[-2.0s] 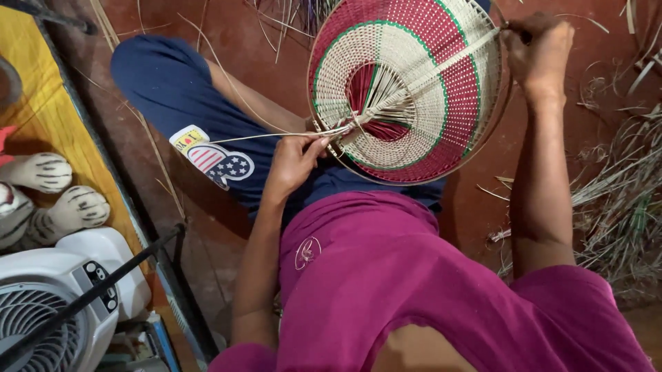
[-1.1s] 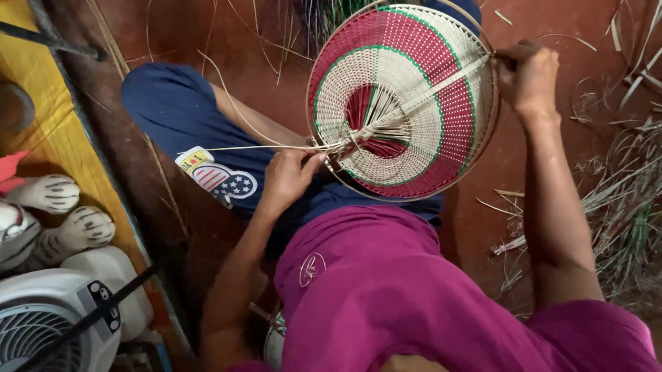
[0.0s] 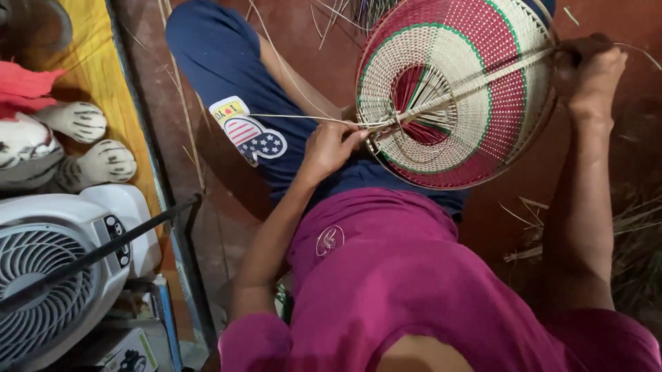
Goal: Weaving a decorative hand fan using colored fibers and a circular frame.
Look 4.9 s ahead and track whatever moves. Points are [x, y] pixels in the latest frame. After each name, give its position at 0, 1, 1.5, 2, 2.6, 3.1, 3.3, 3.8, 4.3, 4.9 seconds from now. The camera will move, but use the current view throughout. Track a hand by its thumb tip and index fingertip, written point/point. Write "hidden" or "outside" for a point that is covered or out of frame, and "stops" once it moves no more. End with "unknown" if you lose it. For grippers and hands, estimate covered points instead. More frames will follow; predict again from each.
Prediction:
left hand: [362, 134]/[358, 133] [370, 138]/[358, 145] stops

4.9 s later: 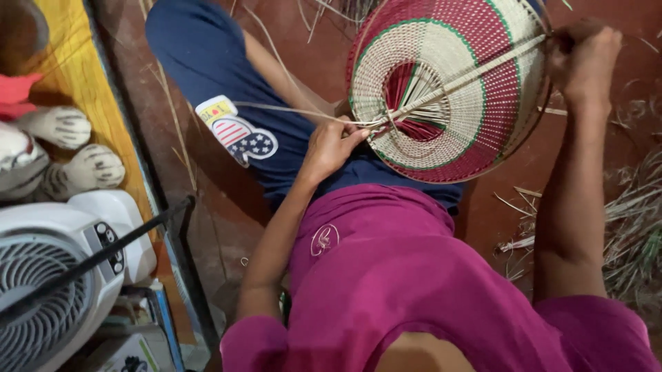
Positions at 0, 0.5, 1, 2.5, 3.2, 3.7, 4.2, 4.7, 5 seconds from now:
circular bamboo fan frame with central stick: [455, 83] [464, 55] [451, 38] [491, 59] [465, 83] [453, 86] stops
left hand: [364, 132]/[352, 142] [363, 122]/[355, 124] [355, 117]/[344, 122] [363, 106]/[354, 109] [370, 136]/[362, 141] [368, 137]/[361, 142] [361, 133]/[358, 131] [366, 139]/[360, 140] [370, 141]/[361, 148]
right hand: [564, 47]/[555, 32] outside/[631, 20] outside [627, 13]/outside [565, 48]/[563, 29] [557, 48]/[555, 34] [551, 52]/[548, 36] [547, 48]/[546, 34] [556, 46]/[546, 32]

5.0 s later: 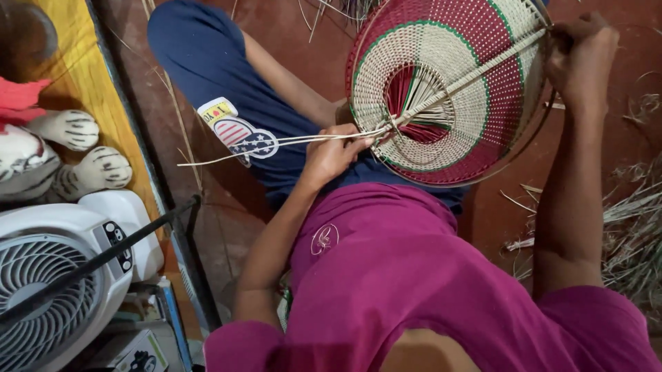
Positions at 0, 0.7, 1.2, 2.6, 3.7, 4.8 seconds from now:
circular bamboo fan frame with central stick: [453, 86] [451, 87] [461, 88] [551, 25] [462, 12] [463, 82]
left hand: [368, 141]/[360, 148] [372, 145]/[363, 150] [373, 147]/[365, 153] [440, 122]/[438, 108] [394, 111]/[397, 112] [374, 146]/[371, 145]
right hand: [563, 39]/[553, 25] [559, 38]/[551, 20] [563, 34]/[551, 24] [551, 11]/[524, 45] outside/[649, 14] [564, 33]/[560, 19]

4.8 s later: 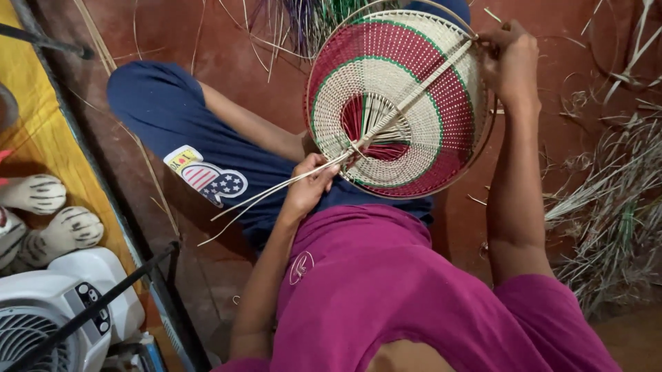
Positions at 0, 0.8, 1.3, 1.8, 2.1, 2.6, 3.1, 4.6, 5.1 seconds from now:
circular bamboo fan frame with central stick: [405, 101] [404, 105] [400, 106] [401, 106] [402, 106] [404, 105] [411, 96] [435, 22] [434, 24]
left hand: [335, 169]/[333, 168] [338, 171]/[331, 176] [336, 172]/[329, 176] [336, 172]/[329, 176] [337, 172]/[330, 175] [338, 171]/[331, 175] [341, 172]/[340, 173] [374, 128]/[381, 130] [370, 130]/[374, 135]
right hand: [484, 50]/[477, 39] [485, 55]/[475, 37] [481, 52]/[472, 40] [484, 57]/[472, 37] [484, 55]/[472, 34] [484, 57]/[469, 33] [505, 35]/[494, 25] [380, 108]/[374, 108] [382, 117]/[375, 120]

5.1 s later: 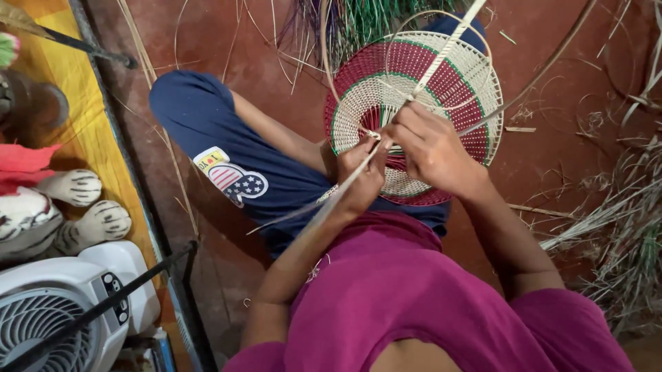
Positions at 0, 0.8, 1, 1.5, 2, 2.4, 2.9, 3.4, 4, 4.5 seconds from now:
circular bamboo fan frame with central stick: [447, 50] [446, 55] [453, 52] [354, 144] [331, 158] [346, 138] [335, 139] [330, 140] stops
left hand: [383, 142]/[387, 147] [386, 137]/[388, 147] [383, 128]/[377, 147] [355, 117]/[331, 116] [365, 66]/[373, 58] outside [351, 69]/[358, 56] [346, 63]/[352, 56] [346, 68]/[356, 67] [356, 76]/[359, 78]
right hand: [396, 130]/[389, 133] [393, 125]/[394, 123] [380, 149]/[385, 150] [402, 118]/[412, 107] [389, 128]/[353, 95] [393, 58]/[374, 59] [391, 58]/[388, 76] [382, 61]/[398, 88] [381, 61]/[390, 69] [369, 66]/[369, 59]

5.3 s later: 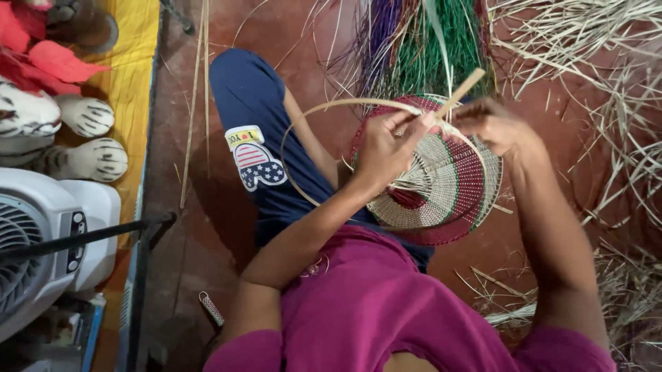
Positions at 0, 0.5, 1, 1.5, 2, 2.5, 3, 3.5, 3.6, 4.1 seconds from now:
circular bamboo fan frame with central stick: [385, 170] [383, 156] [386, 158] [397, 171] [389, 158] [388, 160] [396, 171] [392, 167] stops
left hand: [425, 121]/[428, 119] [417, 93]/[421, 109] [427, 96]/[422, 125] [448, 136]/[447, 145] [433, 105]/[432, 122] [435, 102]/[428, 132] [448, 130]/[444, 133] [442, 128]/[448, 114] [439, 118]/[442, 124] [439, 108]/[428, 139]
right hand: [450, 128]/[453, 127] [485, 119]/[493, 127] [436, 141]/[435, 148] [461, 59]/[459, 64] [482, 92]/[484, 91] [435, 140]/[436, 148] [470, 84]/[486, 102] [455, 120]/[459, 123] [470, 100]/[477, 97] [447, 140]/[450, 132]

